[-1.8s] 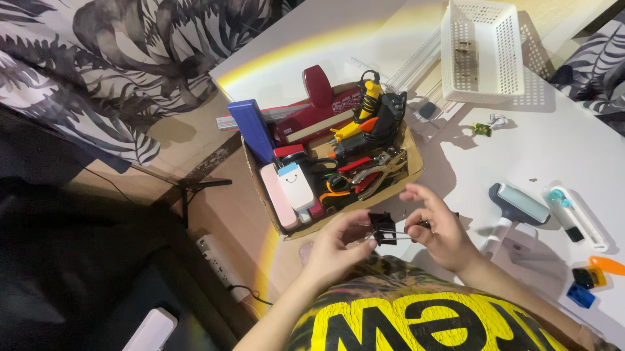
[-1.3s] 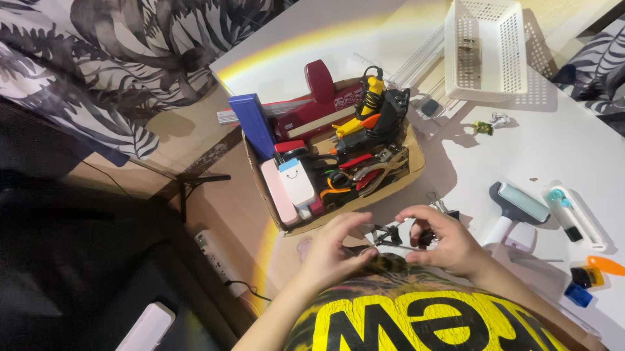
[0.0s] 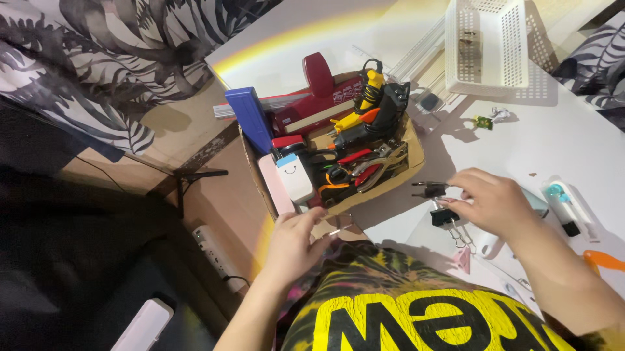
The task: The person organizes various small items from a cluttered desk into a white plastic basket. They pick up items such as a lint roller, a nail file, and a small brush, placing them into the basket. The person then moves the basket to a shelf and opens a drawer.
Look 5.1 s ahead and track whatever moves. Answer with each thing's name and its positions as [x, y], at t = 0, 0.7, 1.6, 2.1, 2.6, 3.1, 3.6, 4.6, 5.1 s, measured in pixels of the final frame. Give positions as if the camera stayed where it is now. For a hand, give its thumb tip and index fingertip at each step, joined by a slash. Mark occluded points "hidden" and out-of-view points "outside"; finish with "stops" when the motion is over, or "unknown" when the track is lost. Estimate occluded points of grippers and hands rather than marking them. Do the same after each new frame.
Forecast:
large black binder clip: [435, 189] [403, 176] stops
large black binder clip: hidden [360, 235] [368, 217] [365, 212] [371, 190] [376, 191] stops
large black binder clip: [444, 216] [444, 216] [444, 216] [444, 215] [444, 215] [443, 214] [405, 231] [351, 272] [342, 281]
left hand: [335, 242]/[326, 218] [359, 263]/[346, 234] [368, 226]/[373, 222] [361, 227]/[361, 205] [336, 216]/[343, 206] [345, 222]/[349, 209] [391, 253]/[377, 215] [357, 288]/[352, 231] [340, 272]/[347, 229]
right hand: [443, 209]/[449, 191] [411, 201]/[404, 154] [383, 248]/[386, 212] [385, 232]/[385, 200] [389, 207]/[376, 180] [454, 252]/[449, 209] [421, 250]/[401, 219] [369, 273]/[364, 235] [360, 284]/[352, 275]

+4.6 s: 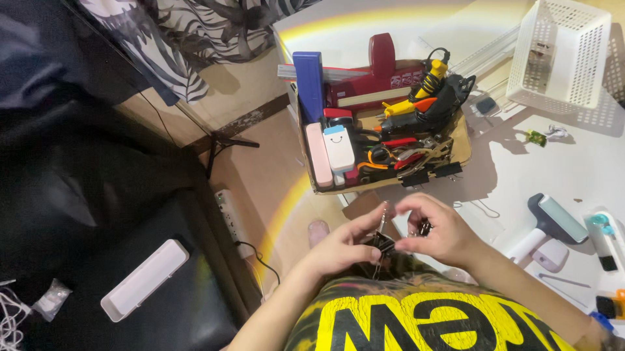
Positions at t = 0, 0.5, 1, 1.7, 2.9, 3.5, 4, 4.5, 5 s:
large black binder clip: [382, 245] [376, 246] [378, 249] [388, 234] [381, 228] [423, 203] [448, 221] [411, 236] [367, 202]
large black binder clip: hidden hidden hidden hidden hidden [354, 205] [388, 157] [395, 186] [395, 186]
small black binder clip: [424, 227] hidden hidden [430, 236] hidden hidden [482, 239] hidden hidden
left hand: [382, 262]/[388, 209] [372, 241]/[387, 203] [377, 246]/[375, 205] [377, 265]/[372, 215] [370, 251]/[372, 234] [354, 221]/[343, 206] [387, 196]/[388, 187] [393, 231]/[386, 169] [336, 209]/[339, 202]
right hand: [396, 252]/[398, 216] [390, 255]/[384, 245] [394, 261]/[398, 260] [407, 248]/[400, 214] [405, 241]/[400, 226] [443, 216]/[447, 206] [462, 237]/[470, 230] [414, 262]/[423, 234] [373, 220]/[373, 195]

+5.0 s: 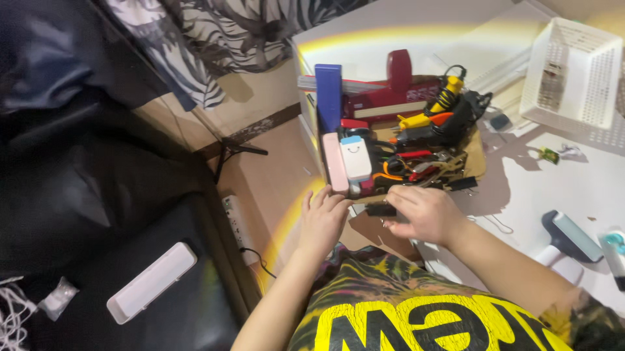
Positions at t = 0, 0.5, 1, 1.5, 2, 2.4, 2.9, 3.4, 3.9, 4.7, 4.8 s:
small black binder clip: hidden hidden hidden [489, 235] [491, 260] [502, 256] [482, 238] [483, 244] [500, 227] [482, 168] [473, 167]
left hand: [348, 215]/[351, 209] [346, 210]/[350, 207] [346, 209]/[348, 208] [374, 221]/[376, 205] [445, 319]/[410, 286] [564, 339]/[494, 303] [377, 225]/[372, 190] [380, 222]/[373, 196] [367, 217]/[370, 188] [341, 217]/[334, 189] [339, 216]/[334, 190]
right hand: [385, 227]/[386, 203] [378, 220]/[378, 200] [386, 222]/[378, 195] [488, 217]/[479, 213] [497, 260]/[497, 250] [512, 256]/[495, 253] [490, 238]/[478, 236] [491, 246]/[480, 242] [505, 233]/[498, 224] [483, 178]/[489, 163] [478, 176]/[480, 160]

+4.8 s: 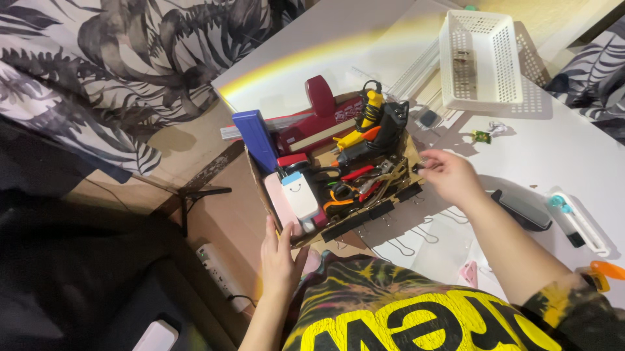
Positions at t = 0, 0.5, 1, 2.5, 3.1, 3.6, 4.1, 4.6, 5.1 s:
cardboard box of tools: [330, 168] [332, 167] [328, 154] [333, 164] [296, 131] [290, 131] [288, 131] [286, 121] [286, 121]
white plastic basket: [479, 61] [479, 61] [479, 61] [479, 61] [479, 61] [480, 58] [438, 165] [410, 225] [419, 254]
white pen-shaped craft tool: hidden hidden [501, 279] [418, 203] [384, 145] [412, 197] [442, 252] [452, 287] [492, 258]
left hand: [305, 254]/[291, 231] [305, 250]/[272, 223] [299, 242]/[272, 230] [305, 241]/[275, 233] [287, 207]/[260, 202] [282, 208]/[247, 196] [288, 200]/[252, 211] [399, 264]/[379, 241] [411, 294]/[390, 278]
right hand: [423, 178]/[422, 160] [496, 213]/[494, 198] [513, 297]/[515, 286] [422, 189]/[412, 191] [377, 138]/[377, 144] [471, 110]/[469, 113] [447, 225]/[441, 229] [437, 278]/[431, 279] [481, 288]/[497, 253]

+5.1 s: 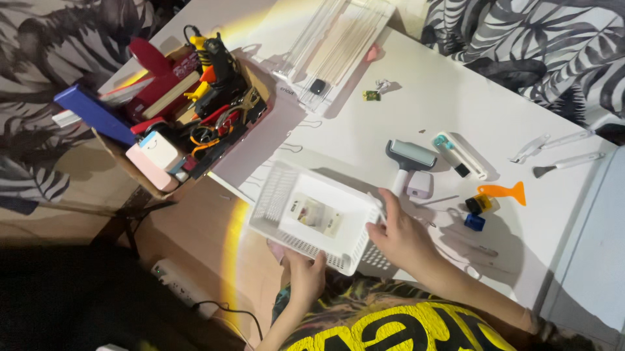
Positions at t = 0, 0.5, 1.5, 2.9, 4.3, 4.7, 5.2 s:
white plastic basket: [314, 216] [342, 224] [344, 223] [340, 221] [336, 216] [312, 239] [266, 263]
grey and mint roller with white handle: [407, 165] [407, 165] [404, 161] [326, 202] [319, 197] [296, 218] [252, 239]
white pen-shaped craft tool: [376, 205] hidden hidden hidden [384, 193] [305, 226] [249, 263]
white scissors: [467, 249] [467, 249] [467, 249] [467, 249] [393, 233] [325, 263] [255, 315]
slim white hook tool: [469, 240] [469, 240] hidden hidden hidden hidden [264, 271]
left hand: [322, 255]/[303, 246] [344, 270]/[314, 245] [343, 269]/[319, 248] [341, 267]/[320, 247] [327, 257]/[305, 239] [295, 281]/[276, 253] [261, 310]/[239, 282]
right hand: [370, 233]/[381, 199] [343, 251]/[336, 235] [408, 183]/[412, 186] [348, 233]/[346, 210] [378, 213]/[381, 195] [315, 241]/[313, 211] [260, 272]/[247, 237]

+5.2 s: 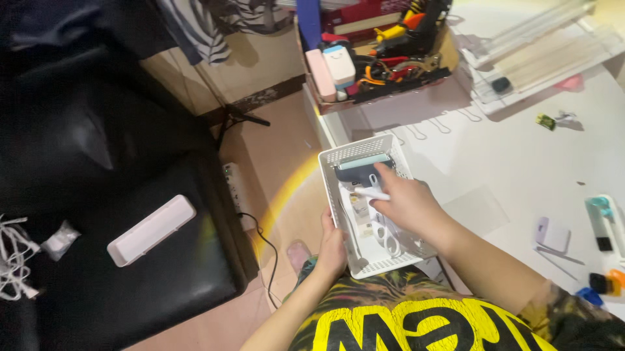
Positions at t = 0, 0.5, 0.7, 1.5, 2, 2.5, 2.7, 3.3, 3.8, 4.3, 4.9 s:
white plastic basket: [375, 205] [316, 199] [304, 198] [316, 203] [324, 206] [330, 207] [330, 207] [326, 206] [340, 210] [370, 217] [395, 210]
grey and mint roller with white handle: [369, 179] [313, 175] [303, 173] [306, 176] [316, 179] [323, 179] [324, 179] [319, 178] [345, 184] [373, 189] [394, 182]
white pen-shaped craft tool: [371, 194] [329, 183] hidden hidden hidden hidden hidden hidden hidden hidden hidden
white scissors: [385, 231] [316, 227] [299, 221] hidden hidden hidden hidden hidden hidden hidden hidden
slim white hook tool: [349, 214] [294, 209] [283, 205] [280, 206] [296, 207] [295, 209] [295, 210] [294, 213] [321, 217] [343, 218] [378, 210]
left hand: [345, 240]/[333, 208] [295, 230]/[284, 201] [284, 234]/[275, 202] [283, 238]/[277, 206] [290, 239]/[284, 208] [293, 239]/[289, 205] [292, 238]/[292, 204] [293, 239]/[288, 204] [307, 238]/[311, 208] [335, 242]/[332, 218] [361, 253]/[354, 213]
right hand: [379, 206]/[380, 172] [329, 202]/[335, 176] [323, 204]/[320, 187] [276, 219]/[292, 221] [299, 220]/[298, 205] [301, 232]/[301, 224] [294, 236]/[291, 223] [297, 240]/[304, 226] [328, 226]/[325, 217] [351, 263]/[344, 253] [385, 240]/[382, 235]

